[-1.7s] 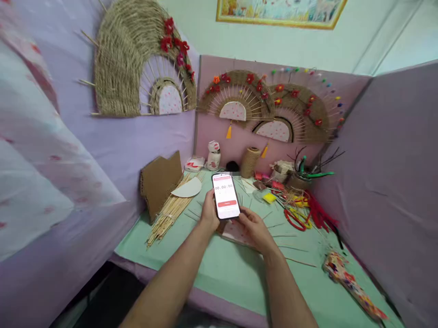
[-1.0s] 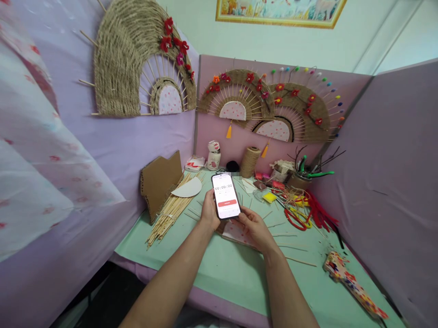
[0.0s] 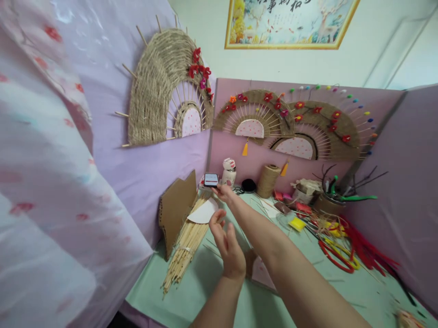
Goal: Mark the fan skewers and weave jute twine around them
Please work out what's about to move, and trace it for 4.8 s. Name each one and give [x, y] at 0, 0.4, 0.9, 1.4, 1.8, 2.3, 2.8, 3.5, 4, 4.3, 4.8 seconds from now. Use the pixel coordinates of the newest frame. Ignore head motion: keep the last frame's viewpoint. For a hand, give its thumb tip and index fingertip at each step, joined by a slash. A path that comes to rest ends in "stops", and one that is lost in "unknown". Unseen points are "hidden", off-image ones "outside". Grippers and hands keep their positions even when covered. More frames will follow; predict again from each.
left hand: [228, 222]/[222, 213] [231, 222]/[232, 216] [234, 221]/[236, 218] [259, 252]/[256, 243] [273, 251]/[271, 244] [286, 254]/[276, 232] [274, 233]/[268, 222] [276, 235]/[263, 220] [274, 230]/[261, 212] [274, 226]/[264, 214] [272, 224]/[267, 217]

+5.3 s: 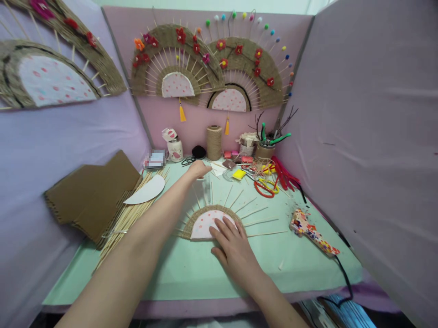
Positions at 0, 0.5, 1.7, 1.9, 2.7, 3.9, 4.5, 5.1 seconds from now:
clear plastic ruler: [206, 189] [208, 186] [189, 187] [194, 191] [196, 189] [207, 196] [204, 202] [201, 200]
red pen: hidden hidden hidden hidden [258, 144] [332, 225] [216, 210] [225, 202]
right hand: [214, 247]/[209, 230] [217, 205]/[217, 203] [260, 164]/[259, 167] [245, 165]/[247, 162] [261, 137]/[259, 134] [317, 230]/[322, 227] [209, 219]/[216, 211] [222, 192]/[216, 180]

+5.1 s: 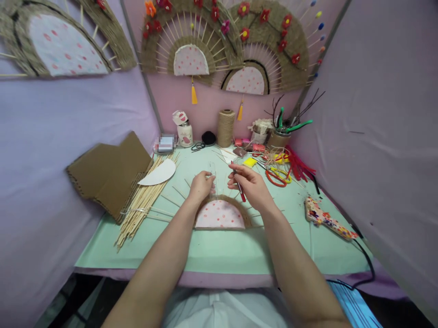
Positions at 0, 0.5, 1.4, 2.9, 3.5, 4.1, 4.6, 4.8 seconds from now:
red pen: [240, 186] [252, 174] [250, 174] [243, 172] [237, 171] [238, 172] [235, 175] [234, 176]
left hand: [215, 176]/[213, 174] [214, 178]/[213, 176] [215, 177]/[214, 175] [213, 181]/[209, 182] stops
right hand: [237, 176]/[231, 164] [243, 171]/[241, 168] [242, 171]/[238, 170] [237, 167]/[229, 171] [229, 168]/[228, 171] [231, 169]/[229, 174] [229, 173]/[228, 181] [228, 174]/[228, 183]

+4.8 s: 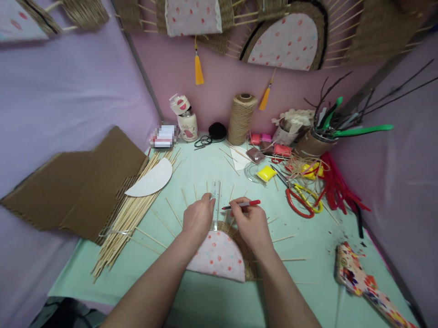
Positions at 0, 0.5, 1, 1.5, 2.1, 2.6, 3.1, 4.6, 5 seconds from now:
right hand: [234, 202]/[231, 213] [232, 202]/[228, 208] [235, 201]/[230, 207] [232, 201]/[228, 212] [231, 203]/[226, 206] stops

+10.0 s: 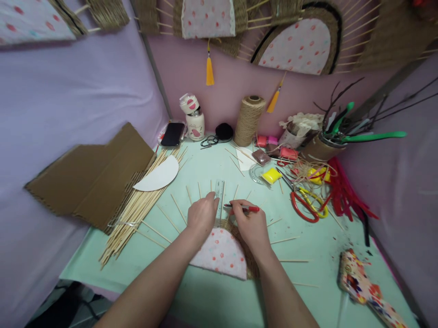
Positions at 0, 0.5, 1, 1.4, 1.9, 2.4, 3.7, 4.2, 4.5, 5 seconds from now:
clear plastic ruler: [219, 202] [206, 196] [206, 201] stops
red pen: [242, 207] [245, 206] [237, 211] [234, 211] [234, 210] [250, 206] [236, 209] [231, 209] stops
left hand: [217, 199]/[214, 196] [204, 191]/[202, 187] [204, 197]/[202, 194] stops
right hand: [235, 202]/[229, 209] [238, 199]/[232, 204] [229, 205]/[223, 210] [227, 207]/[220, 210] [227, 205]/[221, 207] [243, 198]/[237, 195] [229, 204]/[223, 207] [224, 205]/[218, 208] stops

